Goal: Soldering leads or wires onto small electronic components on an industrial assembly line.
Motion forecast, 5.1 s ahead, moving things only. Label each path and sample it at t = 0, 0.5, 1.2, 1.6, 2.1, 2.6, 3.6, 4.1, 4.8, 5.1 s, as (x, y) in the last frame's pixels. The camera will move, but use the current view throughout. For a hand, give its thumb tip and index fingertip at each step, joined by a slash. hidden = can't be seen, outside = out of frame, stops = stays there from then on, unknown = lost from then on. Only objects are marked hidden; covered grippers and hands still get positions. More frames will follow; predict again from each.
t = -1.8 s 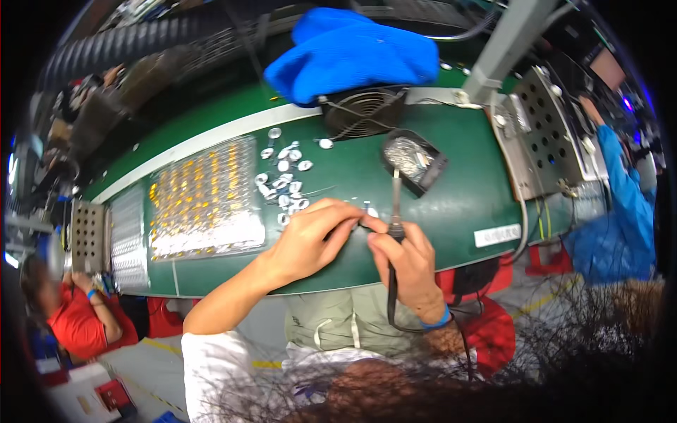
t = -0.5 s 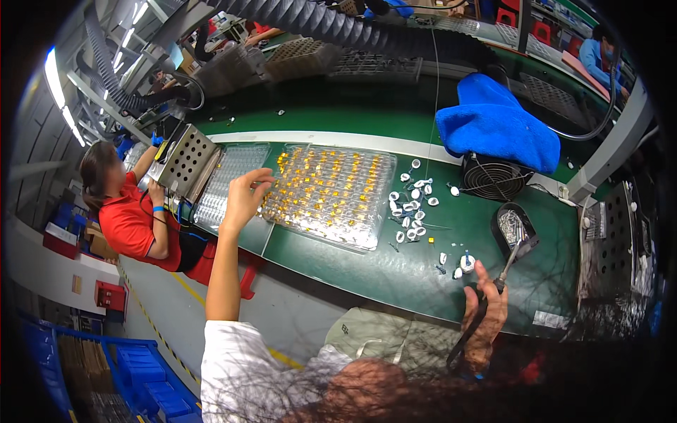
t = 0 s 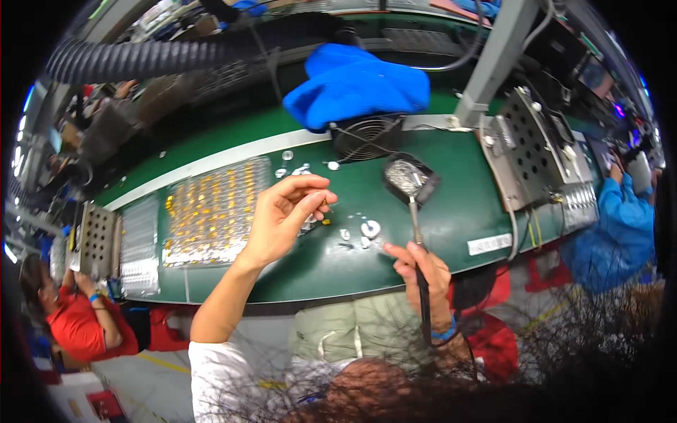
soldering iron: (419, 250) (409, 275) (398, 272) (399, 273) (405, 273) (401, 271) (405, 274) (450, 247) (417, 238) (428, 242)
white cap with blue wires: (369, 227) (369, 227) (369, 227) (369, 227) (369, 227) (369, 227) (369, 227) (377, 232) (260, 108) (260, 108)
small yellow component: (325, 198) (368, 218) (369, 220) (368, 219) (369, 223) (370, 223) (371, 224) (371, 225) (285, 138) (259, 113)
left hand: (318, 197)/(326, 184) (365, 223)/(373, 210) (367, 225)/(375, 212) (368, 225)/(374, 211) (365, 230)/(376, 209) (365, 231)/(376, 209) (367, 230)/(378, 210) (368, 231)/(379, 219) (204, 140)/(210, 132) (219, 130)/(220, 126)
right hand: (397, 266)/(408, 241) (400, 283)/(417, 266) (388, 281)/(402, 265) (389, 282)/(403, 265) (395, 281)/(412, 265) (391, 282)/(408, 264) (393, 284)/(410, 266) (427, 250)/(444, 232) (400, 247)/(415, 227) (404, 250)/(413, 230)

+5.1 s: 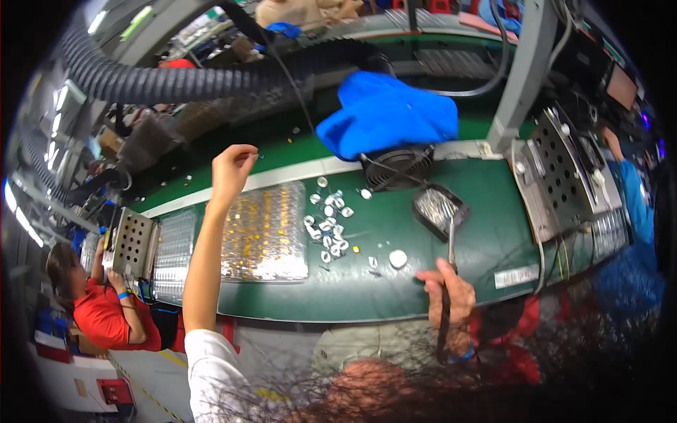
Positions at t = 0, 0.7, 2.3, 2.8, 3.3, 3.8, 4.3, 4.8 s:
soldering iron: (450, 273) (415, 273) (434, 302) (422, 302) (421, 303) (430, 303) (429, 303) (424, 303)
white cap with blue wires: (259, 157) (392, 257) (398, 256) stops
left hand: (252, 154)/(253, 149) (379, 266)/(387, 259) (384, 244)/(392, 237) (391, 255)/(397, 249) (392, 257)/(398, 250) (392, 258)/(399, 236) stops
right hand: (426, 280)/(435, 261) (400, 284)/(399, 274) (424, 314)/(440, 285) (414, 308)/(427, 294) (413, 309)/(426, 293) (420, 310)/(436, 295) (419, 310)/(436, 294) (414, 310)/(430, 293)

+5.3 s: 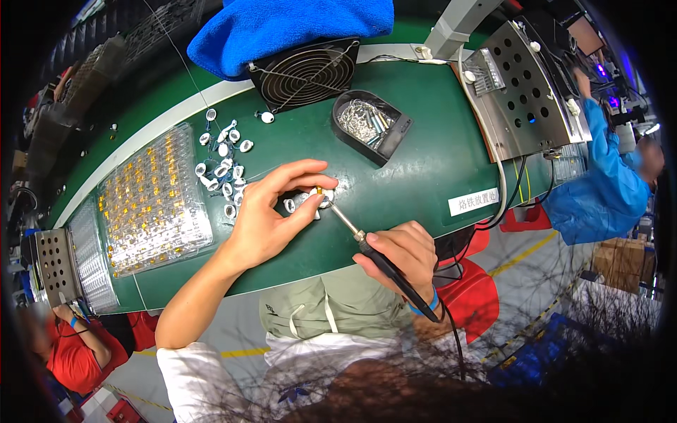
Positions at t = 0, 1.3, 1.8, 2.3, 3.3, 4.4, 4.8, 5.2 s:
soldering iron: (364, 245) (380, 211) (380, 222) (374, 213) (379, 216) (376, 197) (375, 201) (380, 208)
white cap with blue wires: (324, 199) (106, 118) (121, 102) stops
small yellow component: (319, 190) hidden (118, 114) stops
white cap with blue wires: hidden hidden hidden (268, 186) (324, 195) stops
small yellow component: hidden hidden hidden hidden hidden hidden (109, 185) (214, 154)
left hand: (315, 199)/(320, 164) (125, 104)/(128, 91) (112, 110)/(113, 105) (248, 189)/(250, 170) (309, 187)/(311, 174) (108, 206)/(105, 193) (111, 191)/(106, 177) (207, 166)/(210, 143)
right hand: (356, 256)/(371, 234) (359, 225)/(376, 198) (355, 239)/(370, 216) (351, 225)/(375, 196) (348, 229)/(351, 220) (344, 213)/(344, 203) (341, 219)/(343, 207) (345, 225)/(351, 213)

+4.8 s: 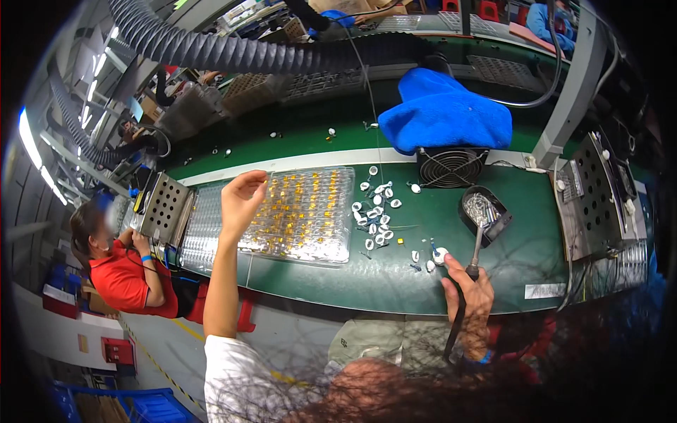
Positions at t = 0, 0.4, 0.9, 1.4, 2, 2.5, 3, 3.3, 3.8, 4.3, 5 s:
soldering iron: (473, 272) (476, 276) (481, 301) (456, 300) (453, 300) (464, 302) (453, 300) stops
small yellow component: (264, 182) (379, 199) (426, 234) (432, 248) stops
left hand: (264, 187)/(264, 174) (371, 205)/(379, 190) (418, 237)/(424, 230) (428, 253)/(437, 240) stops
right hand: (444, 280)/(450, 269) (447, 284)/(456, 273) (457, 319)/(477, 287) (444, 307)/(465, 292) (441, 310)/(460, 293) (449, 311)/(470, 295) (443, 310)/(461, 293) (441, 311)/(460, 293) (444, 311)/(465, 295) stops

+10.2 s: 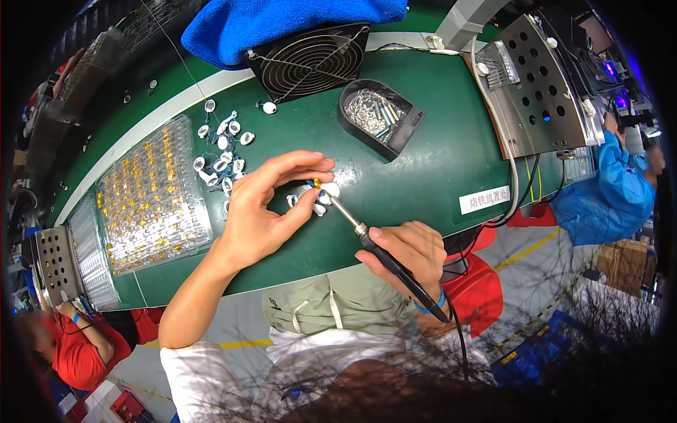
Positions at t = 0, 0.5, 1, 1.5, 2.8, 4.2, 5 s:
soldering iron: (366, 240) (368, 241) (366, 241) (422, 198) (411, 196) (388, 198) (383, 245)
white cap with blue wires: (326, 196) (326, 196) (326, 196) (328, 195) (141, 72) stops
small yellow component: (316, 182) (318, 183) (320, 185) (316, 192) (138, 86) stops
white cap with blue wires: hidden hidden hidden hidden (272, 186) (329, 190) (329, 190)
small yellow component: hidden hidden hidden hidden hidden (108, 245) (322, 183)
left hand: (313, 194)/(318, 154) (313, 195)/(321, 158) (314, 197)/(323, 161) (314, 198)/(326, 178) (253, 182)/(258, 154) (113, 247)/(110, 238) (310, 187)/(319, 178)
right hand: (357, 255)/(373, 230) (356, 256)/(375, 229) (356, 256)/(375, 231) (393, 213)/(413, 187) (381, 209)/(402, 180) (360, 210)/(359, 200) (370, 254)/(392, 232)

